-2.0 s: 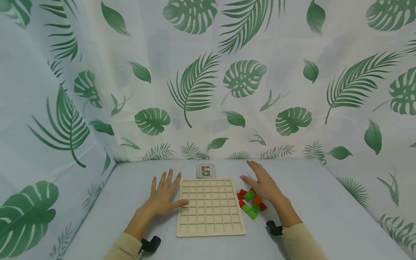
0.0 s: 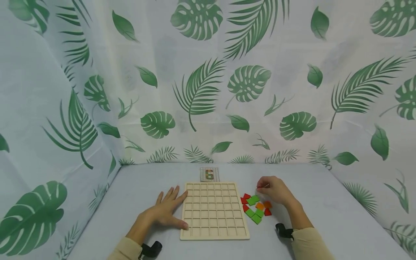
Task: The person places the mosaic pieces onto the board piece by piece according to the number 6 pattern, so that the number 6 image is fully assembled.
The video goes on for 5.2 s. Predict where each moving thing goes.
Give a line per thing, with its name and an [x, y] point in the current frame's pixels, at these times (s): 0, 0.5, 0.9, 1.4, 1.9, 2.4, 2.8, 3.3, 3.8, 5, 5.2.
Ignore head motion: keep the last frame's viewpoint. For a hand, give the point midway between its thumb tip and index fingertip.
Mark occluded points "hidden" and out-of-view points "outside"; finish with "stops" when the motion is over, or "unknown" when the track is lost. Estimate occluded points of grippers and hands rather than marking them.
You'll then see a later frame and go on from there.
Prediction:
red quarter-circle tile: [257, 189] [232, 182] [219, 183] [209, 185] [205, 192] stops
right hand: [263, 189] [238, 183] [226, 182] [215, 183] [211, 188] [210, 192] [210, 194] [211, 194] [218, 187] [255, 180] [260, 181]

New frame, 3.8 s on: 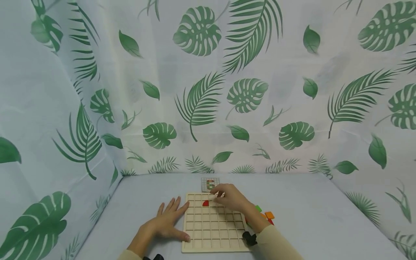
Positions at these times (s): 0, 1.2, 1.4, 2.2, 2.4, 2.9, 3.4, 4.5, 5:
orange square tile: [270, 215] [270, 215] [270, 215] [270, 215] [270, 215] [269, 215] [268, 207] [234, 193] [221, 196]
right hand: [219, 196] [256, 189] [261, 190] [272, 205] [275, 209] [276, 214] [274, 206] [240, 193] [227, 196]

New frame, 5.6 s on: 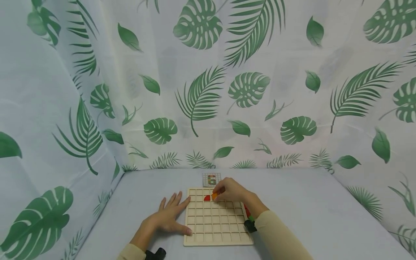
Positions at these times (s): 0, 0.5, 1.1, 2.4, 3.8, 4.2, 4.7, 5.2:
red quarter-circle tile: [271, 217] [271, 217] [271, 217] [271, 217] [271, 211] [257, 193] [247, 190] [229, 191]
right hand: [220, 196] [220, 198] [220, 198] [257, 197] [276, 211] [262, 194] [252, 190] [235, 188]

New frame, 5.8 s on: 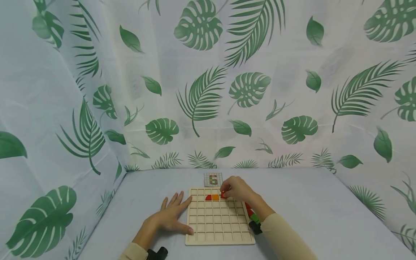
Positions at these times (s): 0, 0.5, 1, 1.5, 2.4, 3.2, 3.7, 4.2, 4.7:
green square tile: [259, 203] [259, 203] [259, 203] [259, 203] [259, 203] [260, 202] [257, 199] [246, 191] [223, 195]
right hand: [229, 193] [228, 196] [227, 197] [230, 192] [261, 194] [267, 202] [265, 199] [251, 192] [230, 195]

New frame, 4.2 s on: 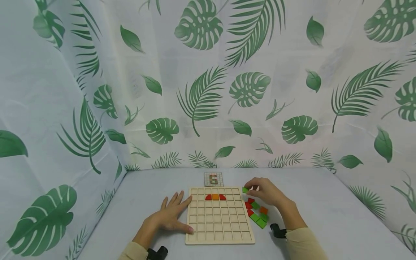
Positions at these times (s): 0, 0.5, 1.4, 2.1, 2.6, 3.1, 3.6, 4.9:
green square tile: [246, 191] [223, 195] [210, 202] stops
right hand: [251, 191] [230, 195] [216, 202] [215, 204] [216, 203] [230, 192] [246, 188] [260, 202]

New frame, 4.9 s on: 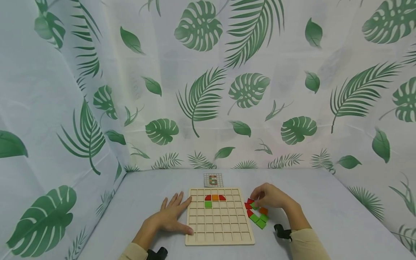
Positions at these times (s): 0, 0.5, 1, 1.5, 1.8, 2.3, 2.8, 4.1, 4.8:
orange square tile: [263, 211] [263, 210] [262, 206] [255, 193] [247, 192] [237, 193] [226, 198] [209, 211] [208, 213]
right hand: [260, 202] [271, 210] [270, 205] [260, 192] [253, 192] [243, 193] [231, 198] [216, 213] [215, 213]

